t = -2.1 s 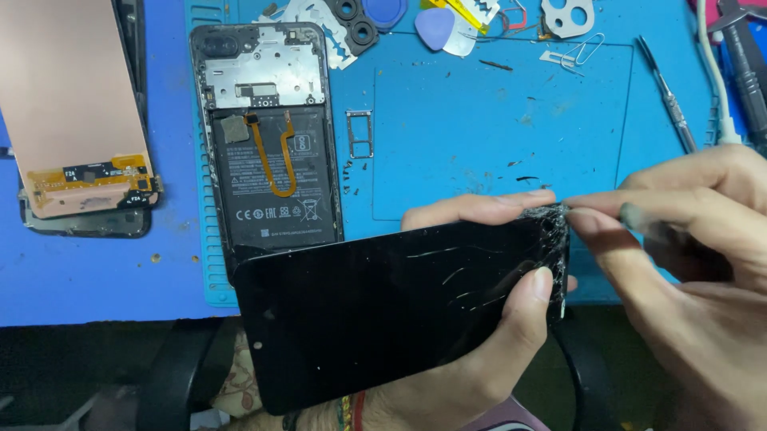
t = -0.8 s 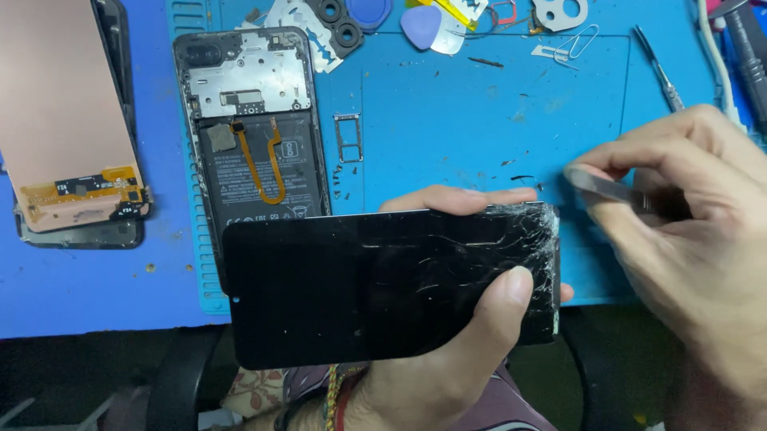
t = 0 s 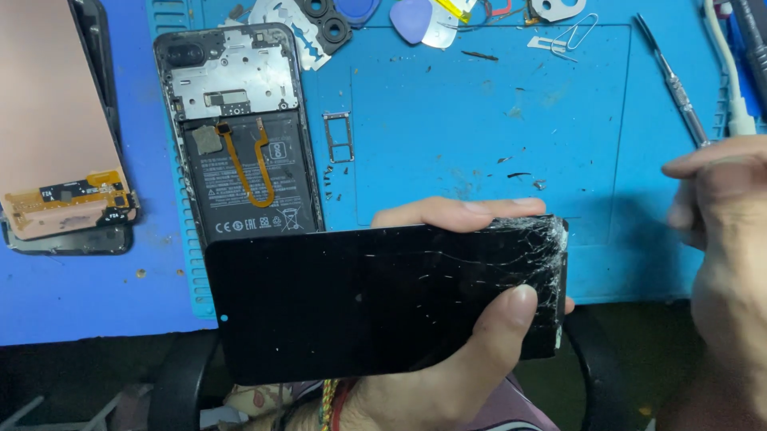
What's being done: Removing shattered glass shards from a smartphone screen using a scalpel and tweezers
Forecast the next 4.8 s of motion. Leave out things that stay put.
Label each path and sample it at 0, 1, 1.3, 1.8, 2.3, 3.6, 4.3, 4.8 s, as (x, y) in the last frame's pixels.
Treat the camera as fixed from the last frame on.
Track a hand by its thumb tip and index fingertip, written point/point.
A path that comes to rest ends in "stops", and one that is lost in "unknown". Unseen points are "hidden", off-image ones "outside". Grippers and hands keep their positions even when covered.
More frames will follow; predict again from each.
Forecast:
cracked black phone screen: (386, 299) (403, 281) (403, 280) (402, 287) (404, 288) (403, 305) (395, 315) (397, 342)
flat-handled metal scalpel: hidden (691, 196) (693, 199) (687, 194) (689, 199) hidden (625, 304) (619, 271)
left hand: (529, 294)/(479, 227) (539, 267)/(499, 203) (538, 266)/(496, 201) (540, 270)/(498, 206) (540, 268)/(499, 209) (550, 278)/(514, 207) (542, 286)/(508, 212) (547, 289)/(516, 224)
right hand: (709, 157)/(671, 165) (730, 196)/(696, 198) (709, 190)/(714, 167) (694, 184)/(695, 167) (695, 188)/(697, 168) (744, 239)/(680, 215) (573, 248)/(572, 213) (579, 234)/(584, 217)

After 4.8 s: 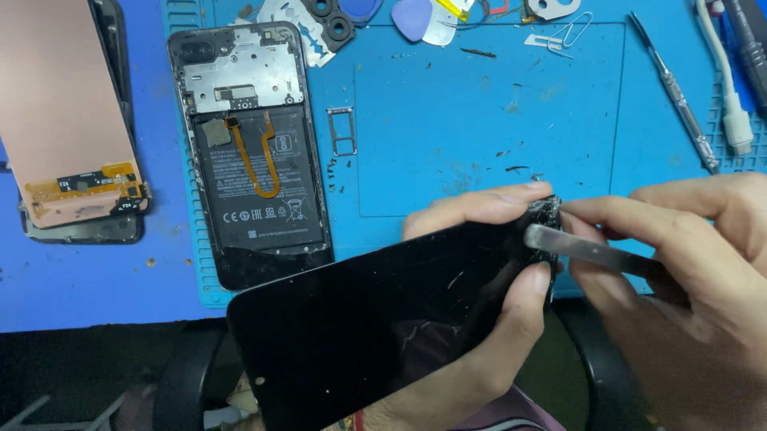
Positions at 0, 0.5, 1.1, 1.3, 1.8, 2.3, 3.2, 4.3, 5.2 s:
cracked black phone screen: (393, 318) (389, 289) (396, 270) (396, 269) (393, 269) (388, 274) (395, 269) (397, 261) (387, 268)
flat-handled metal scalpel: (611, 257) (603, 255) (618, 173) (621, 174) (670, 166) (633, 174) (702, 188) (679, 181) (670, 168)
left hand: (537, 267)/(507, 205) (529, 261)/(491, 192) (529, 257)/(497, 190) (529, 250)/(498, 189) (523, 252)/(494, 189) (532, 242)/(500, 185) (542, 258)/(516, 210) (537, 237)/(481, 175) (524, 239)/(469, 178)
right hand: (573, 222)/(577, 205) (578, 210)/(589, 205) (583, 210)/(569, 219) (594, 211)/(578, 220) (641, 209)/(630, 216) (585, 168)/(592, 152) (740, 164)/(688, 135) (637, 186)/(664, 176) (613, 169)/(633, 158)

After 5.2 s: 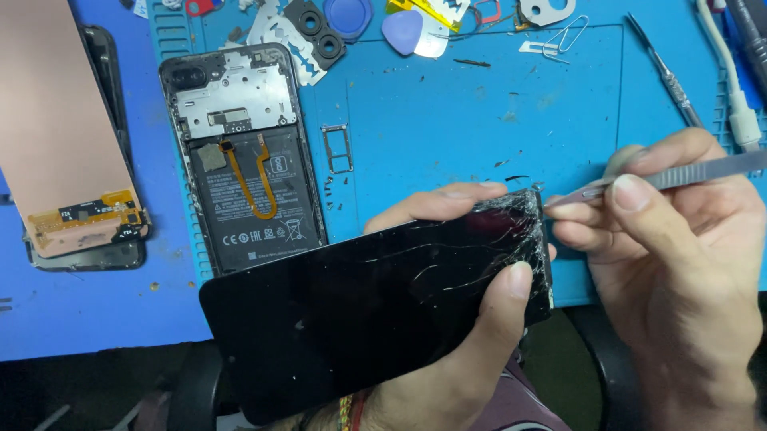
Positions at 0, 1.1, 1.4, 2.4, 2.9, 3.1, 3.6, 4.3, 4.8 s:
cracked black phone screen: (379, 302) (379, 312) (378, 313) (376, 310) (375, 311) (374, 315) (368, 320) (368, 326) (368, 326)
flat-handled metal scalpel: (671, 180) (677, 189) (674, 193) (673, 201) stops
left hand: (516, 271)/(460, 206) (519, 276)/(460, 212) (517, 278)/(457, 213) (513, 275)/(455, 211) (512, 276)/(457, 211) (511, 273)/(458, 210) (505, 283)/(452, 212) stops
right hand: (612, 182)/(633, 169) (613, 179)/(631, 179) (608, 188)/(631, 188) (614, 189)/(641, 189) (608, 194)/(638, 191) (604, 183)/(635, 186) (606, 184)/(631, 191) (607, 173)/(637, 181) (604, 189)/(633, 189)

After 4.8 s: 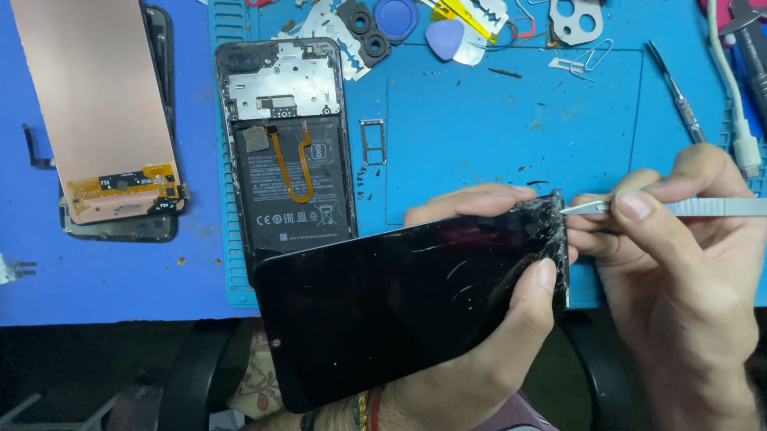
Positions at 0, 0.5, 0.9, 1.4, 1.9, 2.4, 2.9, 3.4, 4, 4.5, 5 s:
cracked black phone screen: (412, 299) (414, 299) (415, 296) (417, 296) (412, 292) (418, 290) (419, 290) (442, 172) (532, 154) (521, 147) (508, 173)
flat-handled metal scalpel: (686, 207) (682, 204) (687, 208) (683, 206) (686, 211) (692, 209) (704, 206) (757, 245) outside outside outside
left hand: (542, 265)/(502, 201) (545, 269)/(501, 203) (541, 265)/(500, 202) (546, 266)/(504, 199) (546, 269)/(507, 204) (549, 274)/(517, 201) (551, 273)/(519, 205) (580, 262)/(516, 140) (631, 238)/(627, 157) (628, 239)/(629, 159) (637, 248)/(622, 174)
right hand: (625, 195)/(652, 196) (632, 183)/(660, 192) (625, 199)/(654, 199) (628, 185)/(658, 188) (625, 195)/(660, 202) (632, 190)/(668, 193) (651, 183)/(679, 192) (708, 234)/(711, 230) (702, 221)/(726, 226) (701, 216)/(731, 224) (729, 209)/(753, 219)

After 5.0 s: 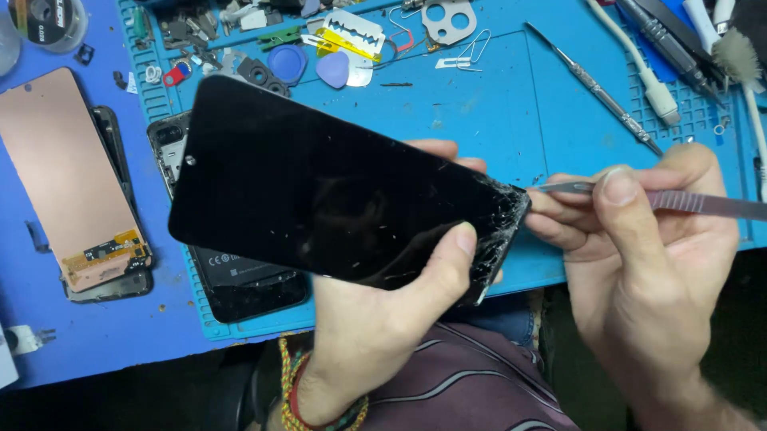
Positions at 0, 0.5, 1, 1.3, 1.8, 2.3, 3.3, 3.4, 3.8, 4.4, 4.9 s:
cracked black phone screen: (345, 192) (370, 152) (378, 125) (372, 123) (370, 131) (369, 131) (381, 133) (382, 132) (367, 129) (367, 133) (370, 137)
flat-handled metal scalpel: (663, 199) (663, 156) (630, 142) (604, 117) (575, 115) (556, 121) (572, 133) (573, 133) (567, 133) (610, 174) (598, 174)
left hand: (473, 234)/(456, 168) (461, 211)/(437, 158) (435, 159)/(356, 72) (426, 149)/(346, 65) (415, 149)/(341, 71) (412, 161)/(317, 68) (415, 155)/(302, 58) (415, 157)/(306, 62) (394, 148)/(288, 56) (390, 150)/(287, 69) (388, 151)/(294, 74)
right hand: (609, 173)/(637, 177) (613, 161)/(623, 157) (577, 164)/(578, 152) (554, 151)/(568, 100) (532, 156)/(547, 106) (516, 165)/(516, 106) (530, 162)/(554, 132) (529, 163)/(554, 132) (524, 179)/(540, 155) (571, 148)/(596, 151) (564, 151)/(585, 148)

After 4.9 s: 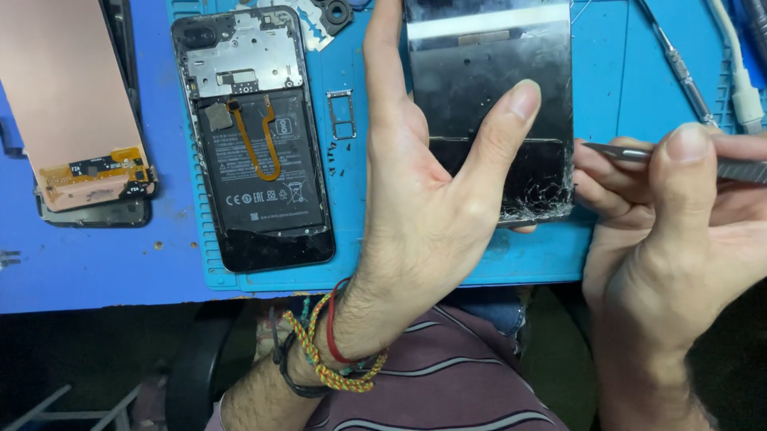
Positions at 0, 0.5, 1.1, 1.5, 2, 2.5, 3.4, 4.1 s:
cracked black phone screen: (491, 74) (491, 75) (493, 75) (499, 70) (498, 58) (503, 30) (508, 6) (405, 9)
flat-handled metal scalpel: (713, 166) (707, 169) (710, 158) (720, 155) (698, 171) hidden hidden hidden
left hand: (524, 91)/outside (522, 90)/outside (529, 93)/outside (532, 91)/outside (538, 103)/outside (527, 106)/outside (530, 130)/(400, 18) (473, 96)/outside
right hand: (685, 135)/(696, 137) (677, 139)/(695, 140) (674, 129)/(696, 136) (692, 130)/(708, 132) (670, 245)/(648, 230) (588, 147)/(586, 140) (579, 134)/(583, 149) (608, 111)/(611, 132)

